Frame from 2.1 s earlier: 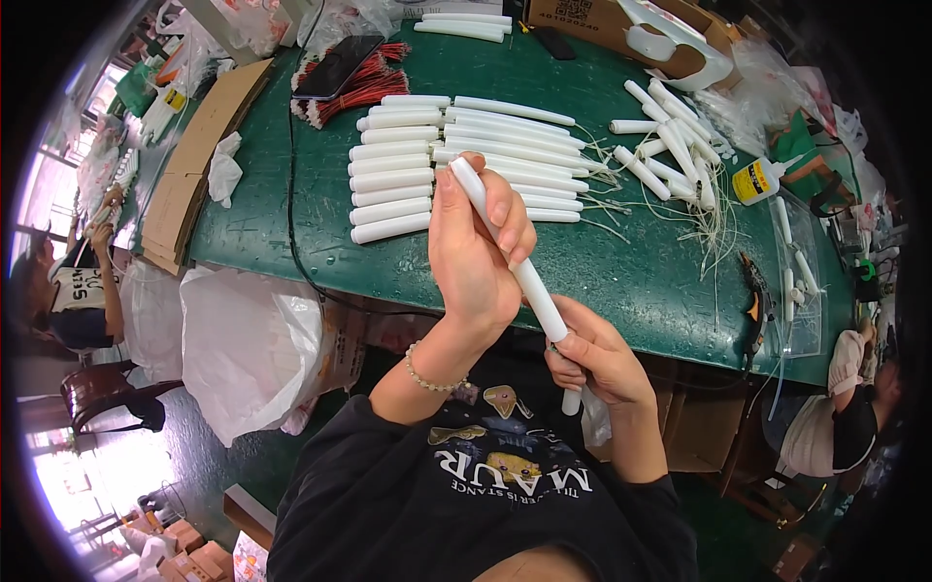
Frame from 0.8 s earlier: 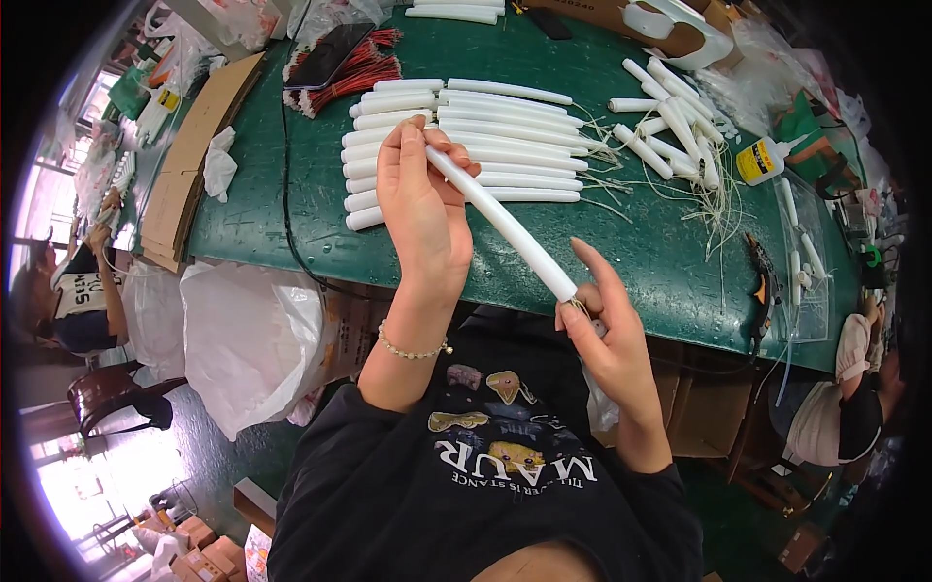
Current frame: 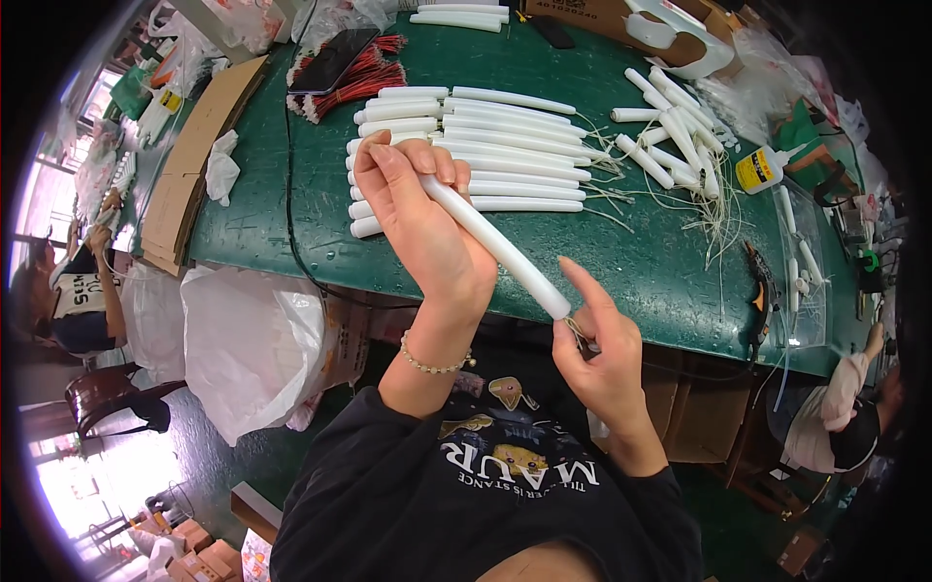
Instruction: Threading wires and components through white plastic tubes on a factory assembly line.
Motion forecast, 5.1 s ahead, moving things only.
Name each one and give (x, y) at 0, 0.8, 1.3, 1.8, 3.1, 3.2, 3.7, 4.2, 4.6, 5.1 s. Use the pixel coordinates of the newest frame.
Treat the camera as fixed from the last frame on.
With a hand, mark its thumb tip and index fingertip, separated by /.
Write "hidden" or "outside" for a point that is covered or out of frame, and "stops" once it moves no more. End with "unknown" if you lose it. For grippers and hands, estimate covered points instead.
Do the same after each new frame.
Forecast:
long white plastic tube: (492, 243) (349, 118) (473, 123) (493, 138) stops
short white tube with wires: (590, 349) (473, 204) (368, 130) (380, 128) stops
short white tube with wires: hidden hidden hidden (686, 129) (779, 90) (814, 96) (796, 122) (700, 207) (656, 255) (650, 255)
right hand: (567, 325)/(572, 261) (551, 268)/(558, 213) (574, 270)/(562, 253) (693, 143)/(694, 141) (782, 87)/(782, 79) (807, 88)/(806, 79) (794, 131)/(795, 100) (722, 244)/(703, 178) (655, 188)/(644, 169) (646, 183)/(629, 181)

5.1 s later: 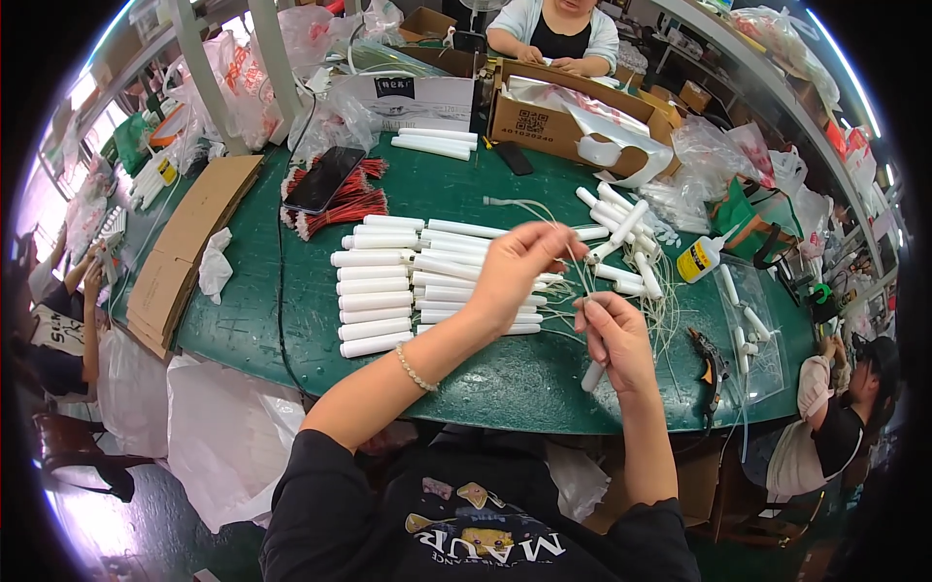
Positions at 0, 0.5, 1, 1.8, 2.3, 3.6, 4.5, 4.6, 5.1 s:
short white tube with wires: (597, 364) (609, 369) (612, 372) (610, 371) (606, 372) (624, 350) stops
left hand: (562, 234)/(575, 243) (509, 185)/(531, 190) (502, 183)/(524, 184) (496, 181)/(518, 186) (497, 186)/(518, 190) (498, 194)/(516, 207) (503, 180)/(524, 200) (498, 172)/(513, 190) (446, 153)/(448, 145)
right hand: (592, 304)/(578, 303) (592, 310)/(579, 308) (590, 322)/(586, 333) (588, 342)/(579, 343) (585, 356)/(560, 345) (632, 305)/(621, 294) (645, 301)/(633, 290) stops

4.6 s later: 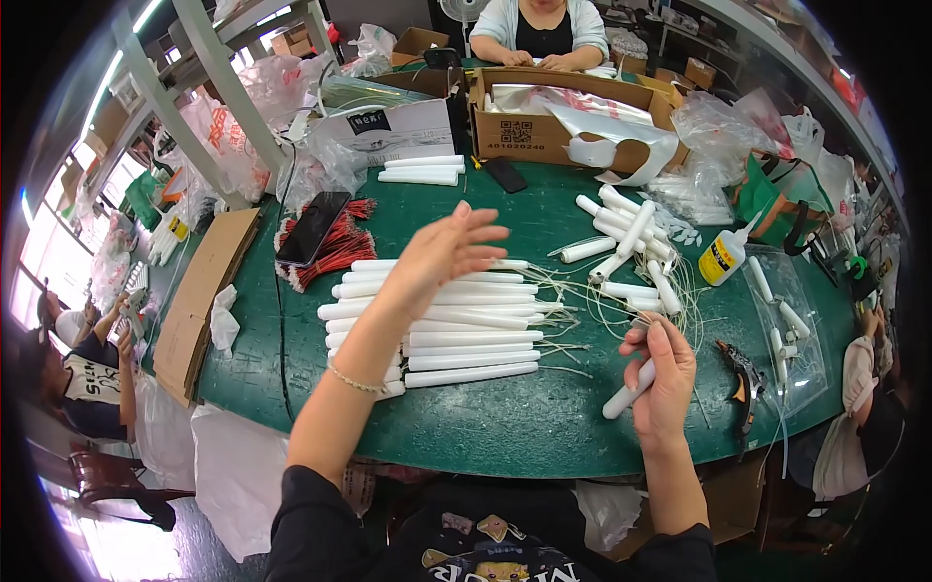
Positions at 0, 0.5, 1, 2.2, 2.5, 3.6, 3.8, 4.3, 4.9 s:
short white tube with wires: (631, 390) (630, 394) (639, 392) (656, 523) (656, 519) (632, 443) stops
long white plastic tube: (424, 160) (426, 158) (438, 159) (464, 465) (470, 462) (503, 465) (508, 463) stops
left hand: (462, 202)/(490, 216) (431, 181)/(432, 172) (447, 170)/(458, 156) (494, 456)/(515, 416) (498, 457)/(518, 417) (531, 459)/(543, 439) (536, 456)/(548, 440) (537, 447)/(548, 429) (544, 461)/(550, 440)
right hand: (656, 326)/(640, 314) (656, 329)/(640, 318) (669, 325)/(651, 314) (741, 456)/(725, 439) (724, 456)/(703, 444) (597, 448)/(584, 437) (594, 449)/(581, 436) (593, 449)/(579, 436) (585, 453)/(577, 442)

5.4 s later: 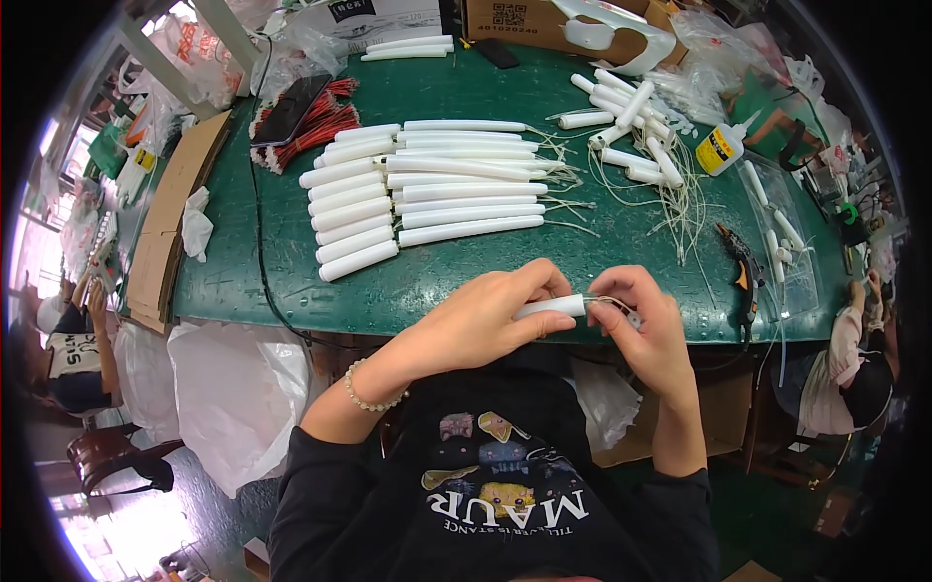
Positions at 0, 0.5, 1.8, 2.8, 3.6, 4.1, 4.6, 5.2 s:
short white tube with wires: (632, 319) (609, 324) (338, 230) (349, 228) hidden hidden hidden hidden
long white plastic tube: (524, 311) (507, 303) (436, 202) (458, 210) hidden hidden hidden hidden
short white tube with wires: (635, 103) (635, 103) (635, 103) (636, 97) (629, 132) (629, 239) (636, 256) (634, 271)
left hand: (568, 323)/(560, 303) (578, 322)/(575, 286) (546, 192)/(554, 174) (559, 220)/(574, 197) (571, 166)/(577, 135) (584, 170)/(592, 181) (572, 170)/(581, 161) (582, 171)/(597, 159)
right hand: (597, 305)/(590, 279) (584, 309)/(584, 273) (559, 215)/(540, 206) (642, 109)/(639, 100) (632, 143)/(630, 109) (609, 240)/(597, 217) (590, 188)/(571, 185) (602, 182)/(577, 169)

